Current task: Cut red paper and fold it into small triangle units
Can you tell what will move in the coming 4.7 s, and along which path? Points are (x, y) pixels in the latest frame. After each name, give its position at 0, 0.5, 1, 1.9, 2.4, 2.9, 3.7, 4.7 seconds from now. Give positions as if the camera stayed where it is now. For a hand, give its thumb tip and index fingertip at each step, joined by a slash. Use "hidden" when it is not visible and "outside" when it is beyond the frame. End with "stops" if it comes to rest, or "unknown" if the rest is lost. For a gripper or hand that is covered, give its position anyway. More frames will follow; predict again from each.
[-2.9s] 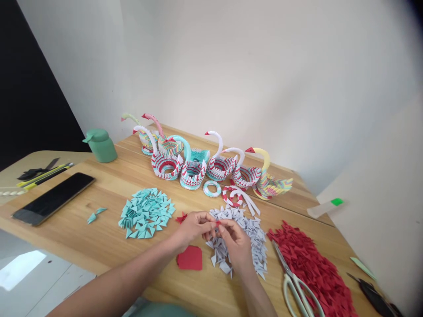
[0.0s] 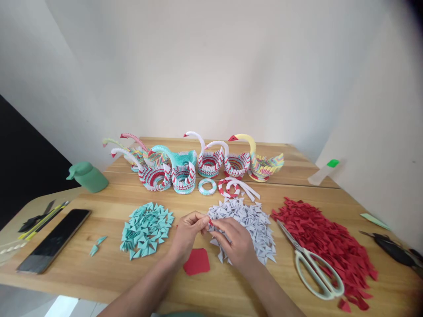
white-handled scissors: (305, 254) (305, 254) (305, 254) (305, 254) (305, 254) (305, 254) (299, 259) (234, 258)
small folded red paper piece: (210, 223) (214, 226) (215, 228) (215, 226) (214, 227) (215, 230) (205, 215) (207, 219)
left hand: (210, 217)/(208, 225) (215, 227)/(216, 226) (215, 229)/(217, 231) (214, 226)/(211, 228) (216, 229)/(215, 227) (212, 229)/(213, 227) (203, 214)/(205, 216) (206, 219)/(209, 218)
right hand: (215, 230)/(210, 223) (220, 225)/(216, 227) (219, 227)/(215, 230) (221, 228)/(217, 230) (217, 224)/(217, 234) (260, 251)/(254, 246) (301, 270)/(301, 252) (241, 267)/(231, 247)

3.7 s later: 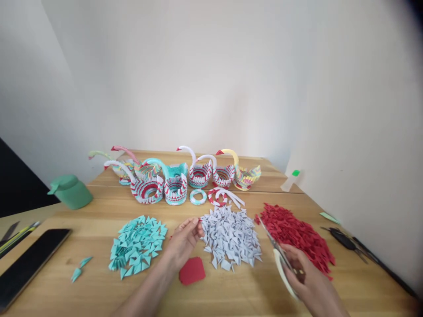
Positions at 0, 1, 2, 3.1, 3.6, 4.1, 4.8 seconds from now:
white-handled scissors: (279, 254) (226, 258) (226, 260) (224, 259) (222, 259) stops
right hand: (281, 262)/(279, 248) (234, 266)/(225, 248) (234, 268)/(225, 252) (228, 264)/(221, 251) (227, 260)/(222, 270) (222, 264)/(219, 270) (221, 262)/(214, 262)

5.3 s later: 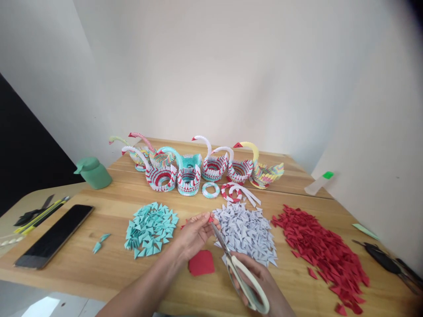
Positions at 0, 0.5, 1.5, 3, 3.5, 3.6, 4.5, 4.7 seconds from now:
right hand: (235, 266)/(227, 260) (249, 263)/(233, 268) (243, 265)/(235, 252) (246, 269)/(236, 255) (242, 264)/(233, 247) stops

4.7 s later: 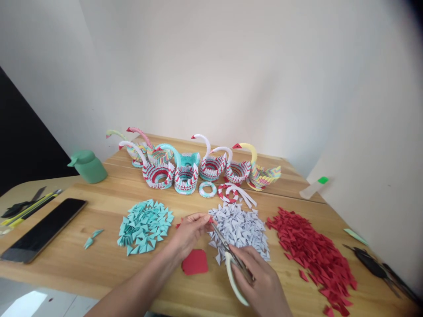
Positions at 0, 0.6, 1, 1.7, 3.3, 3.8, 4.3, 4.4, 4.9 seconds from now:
white-handled scissors: (231, 256) (233, 260) (234, 259) (284, 266) (292, 281) stops
small folded red paper piece: (210, 220) (209, 218) (211, 220) (214, 218) (201, 247) hidden hidden hidden hidden
left hand: (210, 215)/(213, 219) (207, 213)/(210, 217) (210, 215)/(213, 220) (207, 213)/(209, 214) (181, 261)/(186, 246) (181, 262)/(186, 262) (191, 275)/(198, 269) (198, 252)/(207, 245) unknown
right hand: (239, 264)/(230, 248) (240, 267)/(231, 252) (240, 265)/(231, 253) (288, 278)/(285, 262) (209, 246)/(204, 252) unknown

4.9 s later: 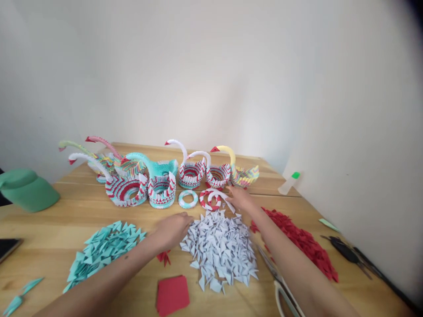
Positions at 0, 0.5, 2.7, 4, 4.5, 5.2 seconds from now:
right hand: (227, 197)/(225, 189) (227, 205)/(224, 208) (245, 235)/(232, 225) (239, 255)/(235, 256) unknown

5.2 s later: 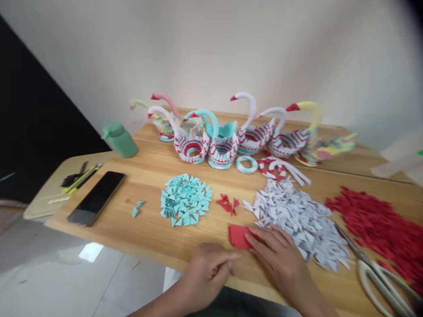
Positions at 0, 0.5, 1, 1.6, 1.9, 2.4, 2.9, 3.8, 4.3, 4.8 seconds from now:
red paper sheet: (240, 236) (242, 238) (248, 240) (264, 233) (264, 235) (262, 237) (266, 239) (266, 241) (266, 238) (265, 236)
left hand: (230, 260)/(244, 261) (236, 270)/(250, 278) (245, 246)/(252, 238) (262, 227)/(255, 237) (278, 262)/(267, 228) (265, 249)/(268, 244) (270, 253)/(271, 258) (279, 254)/(266, 238) (277, 247)/(264, 235) (277, 243)/(264, 231)
right hand: (259, 245)/(247, 239) (256, 252)/(250, 248) (269, 242)/(262, 240) (288, 245)/(283, 243) (288, 246)/(284, 247) (282, 250)/(279, 246) (285, 251)/(284, 253) (283, 246)/(278, 246) (286, 246)/(278, 243) (286, 245)/(283, 256)

